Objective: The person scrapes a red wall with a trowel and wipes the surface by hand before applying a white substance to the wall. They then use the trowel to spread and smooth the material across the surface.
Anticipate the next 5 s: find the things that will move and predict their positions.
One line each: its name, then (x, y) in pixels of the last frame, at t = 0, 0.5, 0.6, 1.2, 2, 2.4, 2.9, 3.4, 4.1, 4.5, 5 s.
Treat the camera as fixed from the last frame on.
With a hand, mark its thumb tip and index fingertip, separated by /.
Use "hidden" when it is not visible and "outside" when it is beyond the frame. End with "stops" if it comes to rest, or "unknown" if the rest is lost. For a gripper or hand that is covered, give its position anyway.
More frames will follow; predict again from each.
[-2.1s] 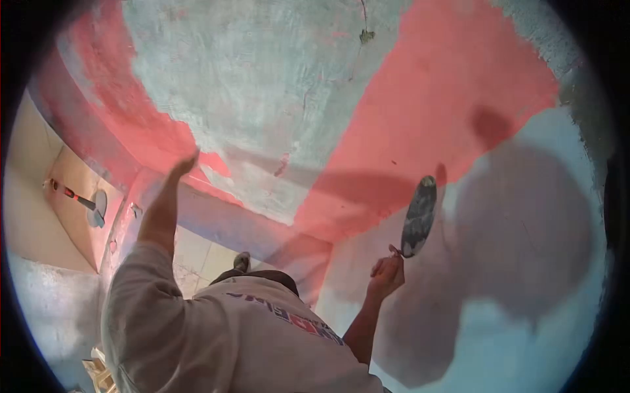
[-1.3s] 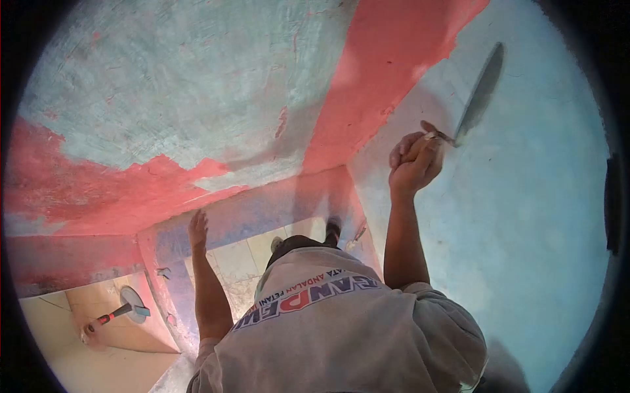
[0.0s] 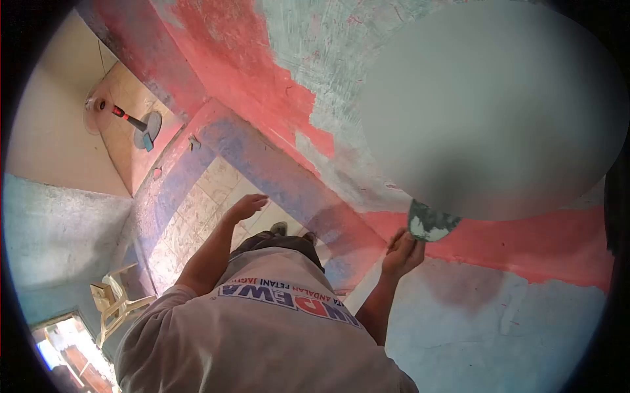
oval-bladed metal trowel: (430, 221) (425, 197) (419, 195) (281, 86) (329, 42) hidden hidden hidden hidden hidden hidden
left hand: (266, 201)/(267, 199) (225, 223)/(224, 224) (225, 213)/(226, 214) (239, 161)/(266, 167) (284, 136)/(298, 136) (345, 35)/(364, 39) unknown
right hand: (414, 232)/(405, 226) (394, 240)/(394, 233) (387, 244)/(384, 235) (253, 148)/(255, 149) (276, 101)/(348, 80) unknown

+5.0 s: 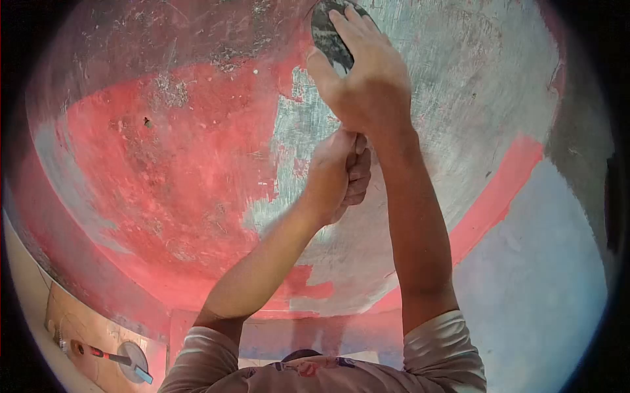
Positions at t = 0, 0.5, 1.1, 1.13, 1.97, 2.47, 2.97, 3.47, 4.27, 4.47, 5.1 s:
oval-bladed metal trowel: (337, 49) (336, 57) (321, 118) (322, 131) (401, 386) outside (419, 369) (427, 387) (422, 335) (407, 353) (440, 302)
left hand: (343, 130)/(358, 163) (346, 142)/(357, 177) (328, 179)/(338, 206) (326, 193)/(336, 219) (413, 299)/(412, 291) outside outside (323, 387)/(319, 386) (304, 347)/(304, 345) (301, 319)/(302, 318) (281, 309)/(283, 308)
right hand: (316, 68)/(336, 28) (317, 79)/(334, 41) (311, 129)/(320, 82) (313, 145)/(318, 99) (415, 347)/(423, 341) outside (420, 378)/(418, 376) (428, 384)/(425, 385) (412, 340)/(424, 336) (402, 343)/(405, 338) (416, 316)/(416, 310)

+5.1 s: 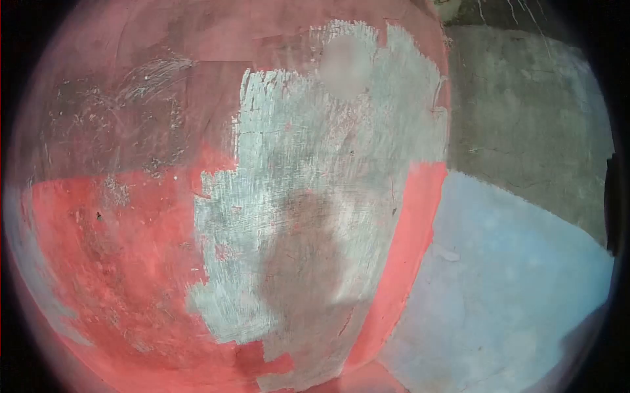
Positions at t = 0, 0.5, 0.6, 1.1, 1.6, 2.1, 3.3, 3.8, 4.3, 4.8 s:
oval-bladed metal trowel: (391, 332) (377, 229) (385, 151) (330, 46) (320, 19) (324, 13) (327, 17) (326, 12) (319, 36) (328, 71)
left hand: (247, 385)/(250, 385) (214, 338)/(217, 332) (196, 281)/(200, 272) (180, 174)/(176, 144) (178, 178)/(175, 148) stops
right hand: (374, 352)/(373, 348) (388, 277)/(389, 261) (391, 217)/(393, 197) (341, 82)/(347, 71) (340, 61)/(340, 51) (345, 54)/(345, 48) (355, 62)/(356, 51) (348, 58)/(350, 53) (341, 94)/(343, 80) (347, 135)/(345, 115)

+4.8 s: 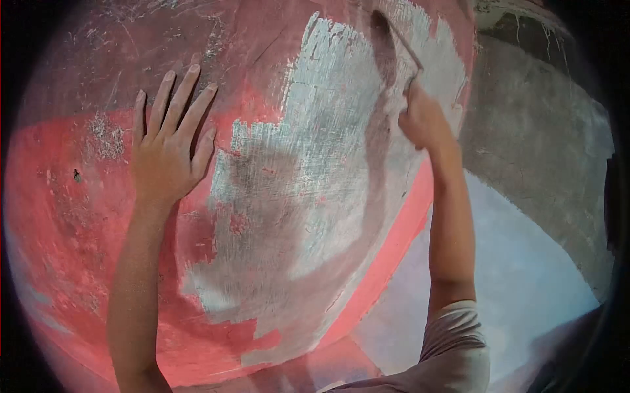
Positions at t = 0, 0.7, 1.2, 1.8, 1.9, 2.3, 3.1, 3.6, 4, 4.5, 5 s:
oval-bladed metal trowel: (407, 46) (418, 4) outside (416, 8) (412, 14) (414, 19) (416, 12) (418, 17) (413, 21) (421, 9) outside
right hand: (411, 116)/(409, 94) (418, 55)/(418, 48) (423, 37)/(421, 30) (429, 60)/(428, 53) (431, 68)/(430, 57) (434, 63)/(432, 59) (434, 61)/(431, 51) (434, 66)/(431, 51) (426, 67)/(425, 59) (435, 52)/(431, 53) (422, 31)/(423, 30)

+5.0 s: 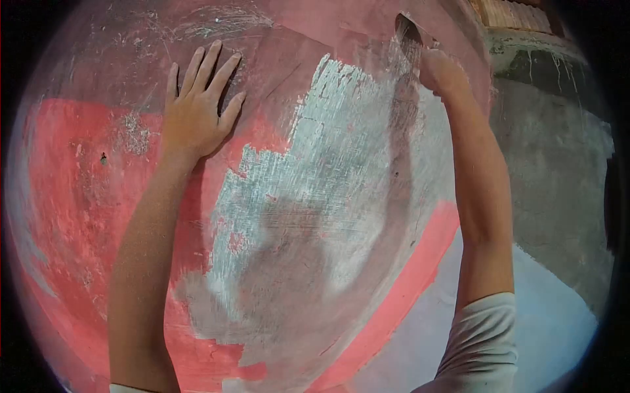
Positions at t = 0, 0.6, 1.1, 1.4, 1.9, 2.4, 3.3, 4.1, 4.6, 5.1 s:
oval-bladed metal trowel: (421, 32) (431, 32) (430, 29) (422, 50) (424, 51) (432, 41) (428, 33) (427, 29) (424, 40) (425, 49)
right hand: (426, 71)/(428, 70) (433, 69)/(436, 67) (427, 69)/(427, 69) (426, 87)/(424, 86) (420, 101)/(422, 96) (437, 87)/(437, 84) (430, 81)/(431, 85) (432, 76)/(433, 73) (432, 93)/(433, 95) (432, 86)/(434, 86)

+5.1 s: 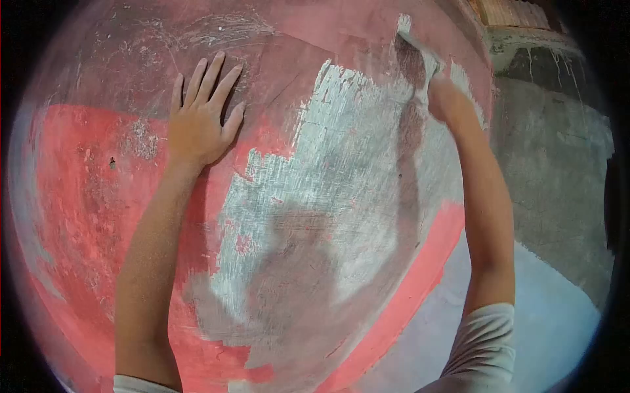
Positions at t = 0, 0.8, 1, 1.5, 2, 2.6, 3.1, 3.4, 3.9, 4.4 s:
oval-bladed metal trowel: (423, 51) (422, 53) (424, 50) (427, 38) (421, 33) (423, 55) (425, 40) (426, 55) (425, 47) (428, 39)
right hand: (432, 88)/(433, 87) (433, 96)/(431, 81) (442, 100)/(439, 85) (439, 84)/(440, 81) (432, 78)/(432, 73) (440, 96)/(437, 86) (441, 85)/(439, 84) (443, 93)/(440, 93) (433, 94)/(433, 95) (436, 85)/(435, 78)

